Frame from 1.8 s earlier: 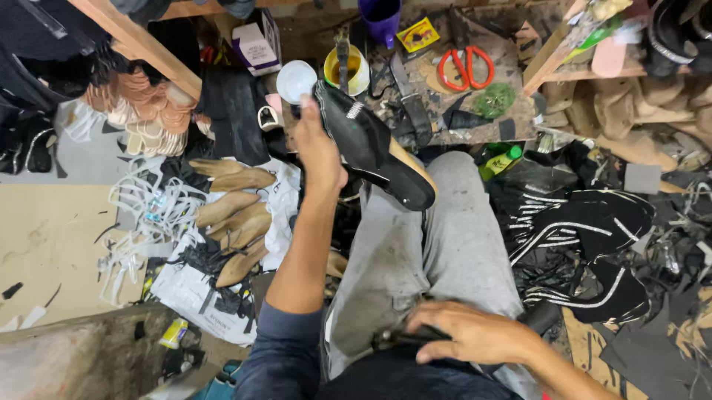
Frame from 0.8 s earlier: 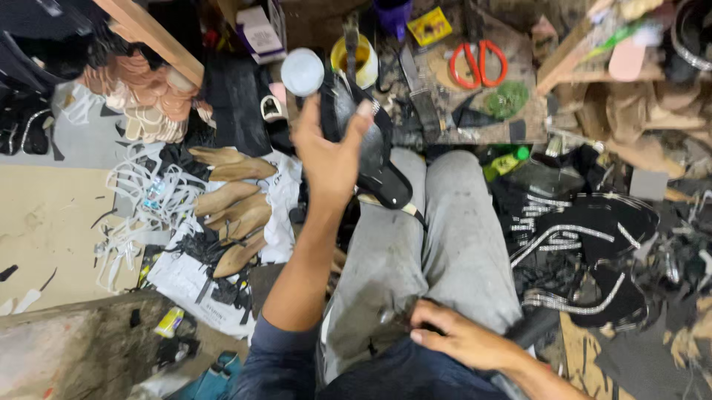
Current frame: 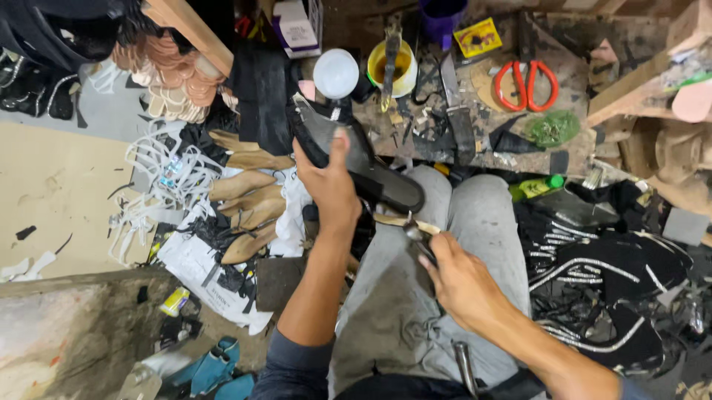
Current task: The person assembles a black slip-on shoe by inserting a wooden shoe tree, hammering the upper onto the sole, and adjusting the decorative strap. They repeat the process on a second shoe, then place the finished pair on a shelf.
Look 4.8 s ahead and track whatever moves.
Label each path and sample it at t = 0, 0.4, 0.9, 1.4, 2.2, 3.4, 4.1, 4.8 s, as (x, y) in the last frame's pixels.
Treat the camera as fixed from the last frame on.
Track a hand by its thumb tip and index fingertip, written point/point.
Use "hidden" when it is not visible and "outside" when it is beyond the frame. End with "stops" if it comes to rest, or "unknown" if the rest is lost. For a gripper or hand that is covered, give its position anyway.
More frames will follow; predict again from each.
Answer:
black rhinestone-trimmed shoe on a wooden last: (354, 159) (353, 174) (460, 264) (472, 251) (493, 272) (417, 193) (426, 199) (501, 255)
dark metal pincers: (424, 244) (480, 99) (500, 112) stops
cobbler's hammer with curved head and black handle: (473, 378) (473, 378) (473, 378) hidden hidden (559, 357) (508, 315) outside
left hand: (338, 136)/(307, 125) (337, 160)/(324, 140) (388, 187)/(449, 169) (424, 182)/(475, 175) (434, 224)/(506, 221) (385, 173)/(416, 166) (388, 177)/(416, 170) (470, 273)/(514, 244)
right hand: (425, 258)/(435, 244) (476, 117)/(486, 94) (475, 338)/(501, 292) (482, 325)/(503, 284) (506, 338)/(525, 290) (515, 332)/(543, 303) (469, 306)/(477, 303) (482, 379)/(558, 343)

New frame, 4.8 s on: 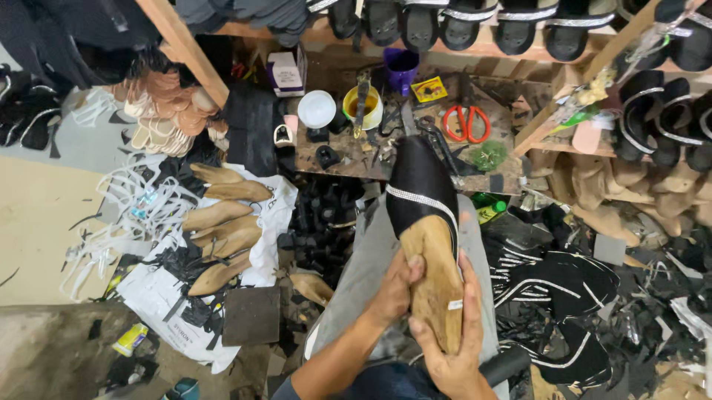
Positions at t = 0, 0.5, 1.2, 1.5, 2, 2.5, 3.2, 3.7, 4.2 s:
black rhinestone-trimmed shoe on a wooden last: (429, 236) (431, 283) (442, 268) (439, 268) (425, 238) (346, 222) (363, 215) (349, 219) (428, 265)
cobbler's hammer with curved head and black handle: (501, 368) (501, 368) (501, 368) (501, 368) (501, 368) (470, 379) (438, 307) (477, 351) (506, 366)
left hand: (408, 250)/(443, 236) (392, 193)/(446, 231) (424, 217)/(440, 203) (443, 233)/(443, 211) (397, 217)/(400, 195) (310, 197)/(346, 197) (330, 193)/(364, 196) (324, 202)/(373, 206) (355, 203)/(435, 195)
right hand: (419, 334)/(465, 287) (437, 360)/(474, 345) (478, 298)/(441, 288) (460, 291)/(419, 291) (465, 285)/(427, 266) (490, 395)/(482, 343) (429, 315)/(428, 318) (462, 356)/(463, 343) (434, 326)/(456, 286)

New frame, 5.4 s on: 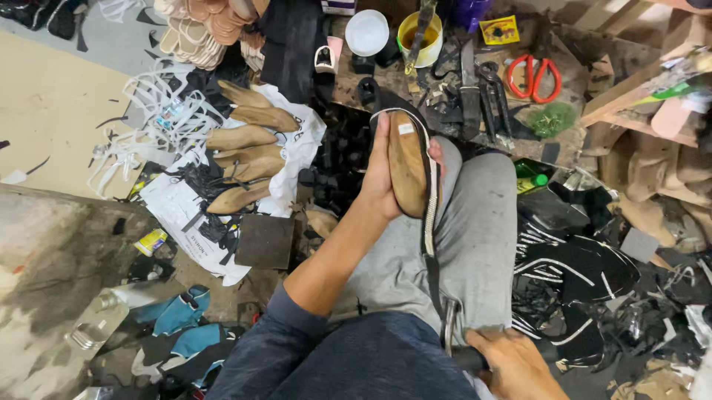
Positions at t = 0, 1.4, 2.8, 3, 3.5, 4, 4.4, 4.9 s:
black rhinestone-trimmed shoe on a wooden last: (404, 156) (451, 177) (440, 166) (435, 160) (427, 162) (431, 161) (430, 161) (434, 166)
cobbler's hammer with curved head and black handle: (465, 356) (519, 256) stops
small metal nail: hidden hidden (487, 50) (479, 53) (469, 160) hidden hidden hidden
left hand: (377, 116)/(422, 138) (477, 217)/(487, 156) (475, 181)/(476, 172) (469, 175)/(466, 166) (465, 176)/(466, 150) (466, 174)/(462, 163) (465, 169)/(462, 159) (471, 168)/(473, 154)
right hand: (476, 373)/(464, 325) (507, 84)/(508, 80) (488, 49)/(482, 41) (485, 52)/(485, 50) (475, 168)/(485, 156) (432, 83)/(431, 78) (431, 82)/(440, 70) (478, 162)/(484, 154)

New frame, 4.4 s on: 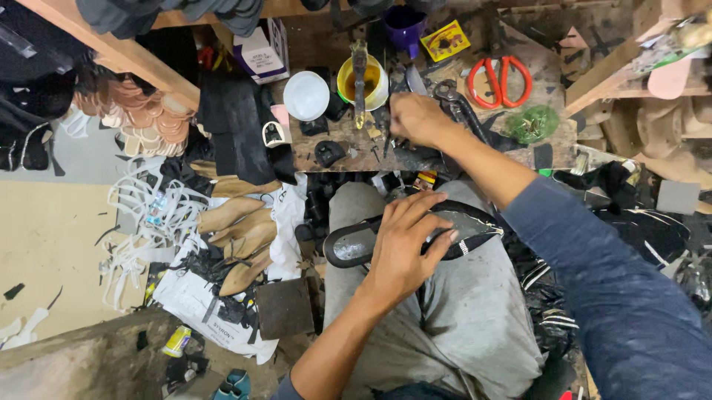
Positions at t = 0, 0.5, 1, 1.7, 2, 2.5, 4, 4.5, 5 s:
black rhinestone-trimmed shoe on a wooden last: (412, 237) (417, 241) (429, 245) (433, 245) (435, 244) (437, 246) (446, 293) (411, 199) (427, 192)
cobbler's hammer with curved head and black handle: (540, 384) (540, 384) outside (551, 299) (598, 317) outside hidden (532, 396) (532, 396)
left hand: (453, 237)/(446, 226) (459, 231)/(456, 217) (472, 239)/(478, 226) (475, 244)/(475, 233) (486, 256)/(479, 204) (493, 267)/(459, 179) (361, 238)/(416, 195) (384, 156)/(389, 130) (377, 153)/(388, 110)
right hand: (390, 122)/(395, 107) (465, 229)/(468, 218) outside/(516, 379) (513, 308)/(523, 283) (543, 319)/(550, 298) (579, 362)/(594, 337) (517, 350)/(459, 304) (416, 391)/(417, 369) (487, 144)/(485, 134)

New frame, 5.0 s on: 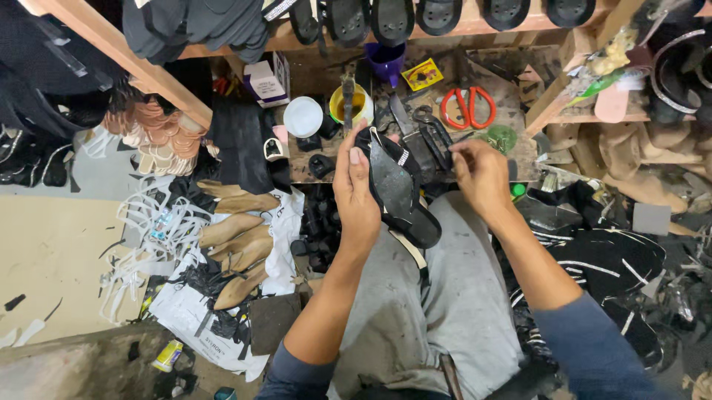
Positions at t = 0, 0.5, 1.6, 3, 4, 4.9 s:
black rhinestone-trimmed shoe on a wooden last: (397, 187) (368, 180) (404, 207) (415, 236) (406, 228) (423, 256)
dark metal pincers: (434, 136) (438, 127) (459, 201) (446, 242) (426, 205) (453, 258)
left hand: (354, 152)/(364, 120) (310, 144)/(317, 117) (409, 204)/(399, 165) (419, 242)/(407, 194) (416, 231)/(400, 195) (430, 269)/(420, 216)
right hand: (458, 159)/(457, 151) (447, 139)/(447, 126) (420, 203)/(445, 200) (453, 280)/(471, 259) (421, 216)/(439, 200) (475, 294)/(476, 269)

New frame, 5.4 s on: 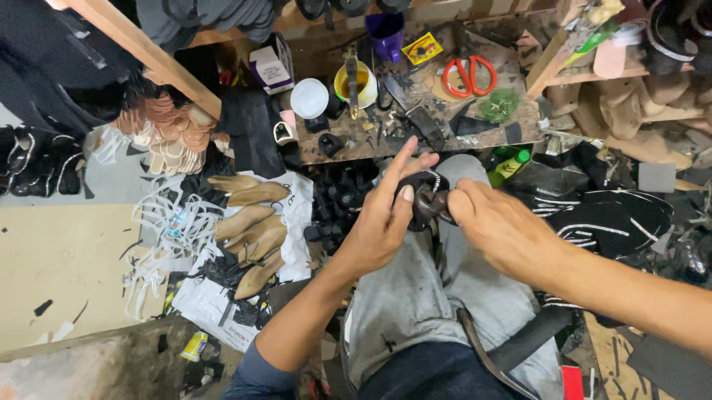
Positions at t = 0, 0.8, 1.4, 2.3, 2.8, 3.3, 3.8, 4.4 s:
black rhinestone-trimmed shoe on a wooden last: (421, 200) (420, 196) (426, 208) (423, 216) (417, 215) (413, 214) (434, 248) (442, 249)
dark metal pincers: (443, 208) (438, 186) (456, 216) (443, 228) (434, 236) (417, 255) (422, 343) (422, 343)
cobbler's hammer with curved head and black handle: (515, 349) (515, 349) (515, 349) (515, 349) (515, 349) (515, 349) (504, 365) (503, 225)
left hand: (410, 192)/(413, 140) (408, 194)/(391, 136) (418, 207)/(400, 147) (404, 213)/(406, 151) (407, 212)/(417, 163) (404, 220)/(408, 169) (451, 181)/(458, 187) (424, 169)/(460, 194)
right hand: (471, 228)/(466, 207) (436, 190)/(446, 165) (462, 248)/(466, 227) (443, 252)/(444, 237) (430, 247)/(443, 240) (412, 286)/(418, 276) (537, 371)/(508, 338) (489, 248)/(501, 238)

